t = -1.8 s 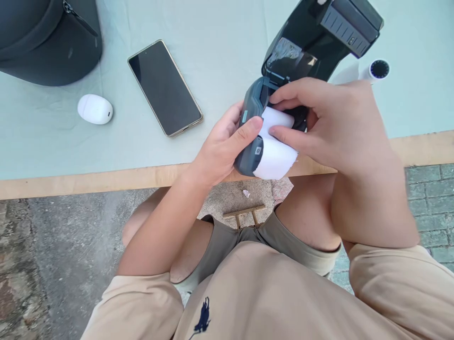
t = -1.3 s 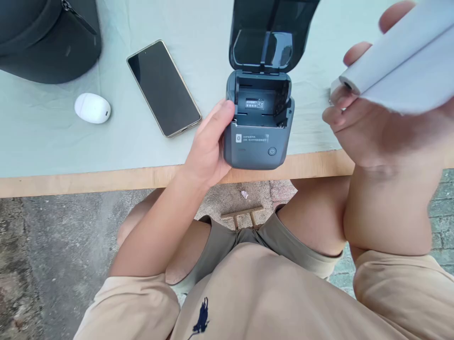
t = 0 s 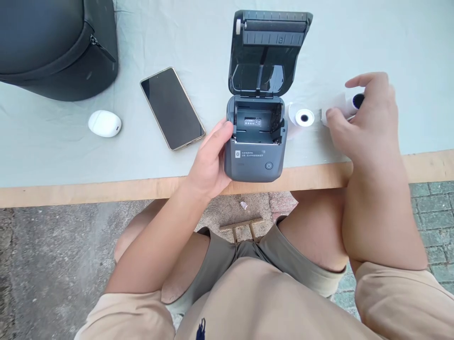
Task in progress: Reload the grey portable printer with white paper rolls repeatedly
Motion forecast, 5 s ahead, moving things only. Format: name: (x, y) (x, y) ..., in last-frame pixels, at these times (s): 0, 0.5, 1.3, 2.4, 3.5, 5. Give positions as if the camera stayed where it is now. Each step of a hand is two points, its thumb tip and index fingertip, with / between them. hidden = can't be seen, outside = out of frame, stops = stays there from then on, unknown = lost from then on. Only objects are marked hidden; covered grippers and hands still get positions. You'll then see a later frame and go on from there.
grey portable printer: (256, 135) (256, 136) (261, 143) (265, 142) (267, 145) (265, 141)
thin white paper roll with wide black core: (346, 106) (382, 81) (277, 124) (266, 143) hidden hidden
left hand: (230, 122)/(256, 119) (231, 121)/(256, 117) (247, 129)/(256, 120) (266, 157)/(255, 117) (259, 147)/(258, 126) (233, 119)/(257, 116)
right hand: (329, 120)/(346, 84) (372, 93)/(376, 62) (274, 135)/(280, 130) (308, 123)/(327, 49) (278, 167)/(276, 134) (278, 166)/(276, 120)

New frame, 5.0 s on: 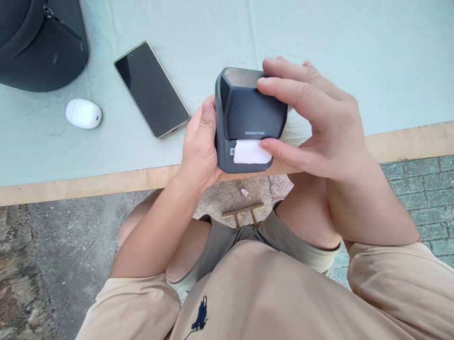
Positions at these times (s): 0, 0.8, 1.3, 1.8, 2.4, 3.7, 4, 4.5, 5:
thick white paper roll: (295, 92) (295, 92) (295, 92) (295, 92) (305, 77) (325, 53) (265, 100) (263, 103) (254, 118)
thin white paper roll with wide black core: hidden (258, 121) (389, 54) (342, 70) hidden hidden (342, 58) stops
left hand: (211, 95)/(240, 90) (233, 115)/(245, 97) (220, 102)/(248, 97) (216, 98)/(248, 99) (217, 99)/(241, 96) (227, 105)/(245, 95) (230, 109)/(243, 96) stops
right hand: (265, 147)/(257, 90) (260, 130)/(253, 104) unknown

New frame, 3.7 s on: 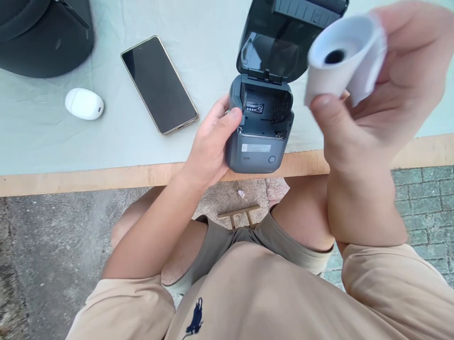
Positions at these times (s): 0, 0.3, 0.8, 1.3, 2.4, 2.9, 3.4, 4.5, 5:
thick white paper roll: (343, 61) (277, 102) (275, 105) (266, 119) (258, 121) (266, 130) hidden hidden hidden
left hand: (240, 104)/(258, 96) (243, 109)/(256, 97) (243, 108)/(254, 97) (242, 108)/(254, 99) (257, 128)/(244, 86) (266, 150)/(248, 85) (266, 150)/(249, 85) (249, 136)/(243, 89) (249, 131)/(244, 90)
right hand: (313, 103)/(347, 28) (281, 119)/(286, 104) (280, 119)/(282, 108) (274, 135)/(278, 131) (270, 144)/(280, 107) (305, 107)/(307, 57) (278, 134)/(271, 119) (272, 138)/(274, 84) (277, 129)/(275, 85)

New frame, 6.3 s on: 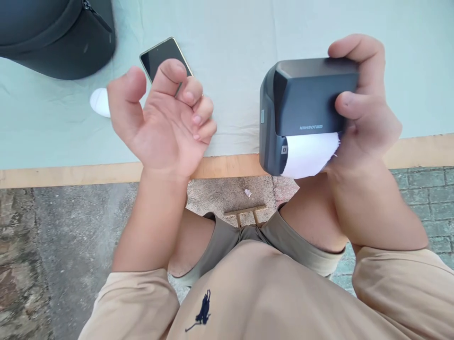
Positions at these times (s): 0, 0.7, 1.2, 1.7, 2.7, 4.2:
grey portable printer: (305, 113) (295, 119) (295, 121) (295, 123) (268, 110) (272, 115)
left hand: (129, 47)/(178, 76) (118, 46)/(164, 119) (142, 48)/(192, 77) (209, 107)/(207, 100) (225, 87)/(268, 93) (255, 100)/(268, 100)
right hand: (333, 104)/(339, 55) (319, 116)/(325, 67) (316, 120)/(324, 71) (314, 120)/(321, 74) (288, 130)/(295, 42) unknown

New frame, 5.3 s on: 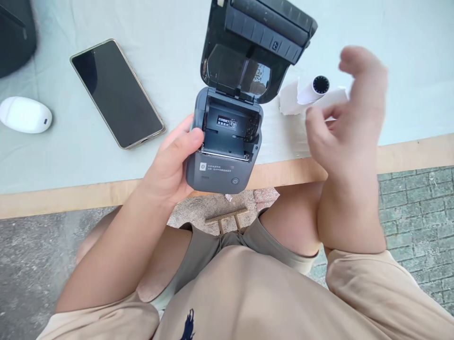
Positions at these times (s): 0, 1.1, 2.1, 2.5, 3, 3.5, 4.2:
grey portable printer: (226, 137) (219, 140) (222, 141) (222, 143) (218, 147) (221, 146) (215, 141)
thin white paper roll with wide black core: (311, 93) (251, 112) (224, 141) hidden hidden hidden hidden
left hand: (199, 122)/(224, 116) (205, 129)/(215, 122) (219, 156)/(214, 120) (222, 166)/(216, 122) (206, 143)/(213, 129) (212, 147)/(218, 128) (178, 113)/(210, 121)
right hand: (317, 110)/(338, 51) (248, 149)/(270, 77) (254, 138)/(285, 36) (271, 143)/(270, 74) (230, 166)/(232, 99) (232, 164)/(234, 103) (234, 177)/(231, 96)

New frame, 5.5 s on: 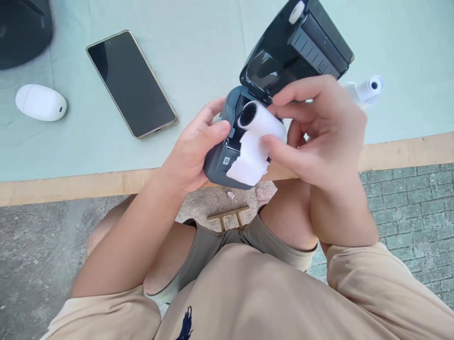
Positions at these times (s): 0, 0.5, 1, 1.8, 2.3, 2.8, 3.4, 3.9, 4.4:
grey portable printer: (240, 135) (235, 127) (234, 127) (236, 127) (231, 131) (229, 134) (229, 132) (227, 128) (238, 131)
thick white paper roll: (365, 92) (365, 92) (365, 92) (397, 59) hidden (236, 104) (228, 128) (224, 130) (236, 141)
thin white paper roll with wide black core: (261, 123) (310, 97) (293, 107) stops
left hand: (228, 117)/(239, 104) (206, 103)/(239, 104) (205, 103)/(236, 106) (207, 101)/(243, 102) (205, 106)/(226, 113) (216, 112)/(222, 106) (207, 104)/(223, 112) (221, 129)/(215, 101) (237, 153)/(234, 106)
right hand: (265, 142)/(275, 108) (292, 108)/(303, 90) (343, 99)/(386, 57) (373, 80)/(403, 7) (370, 24)/(287, 11) (255, 120)/(262, 91) (254, 136)/(257, 133) (236, 157)/(241, 135) (303, 109)/(305, 35)

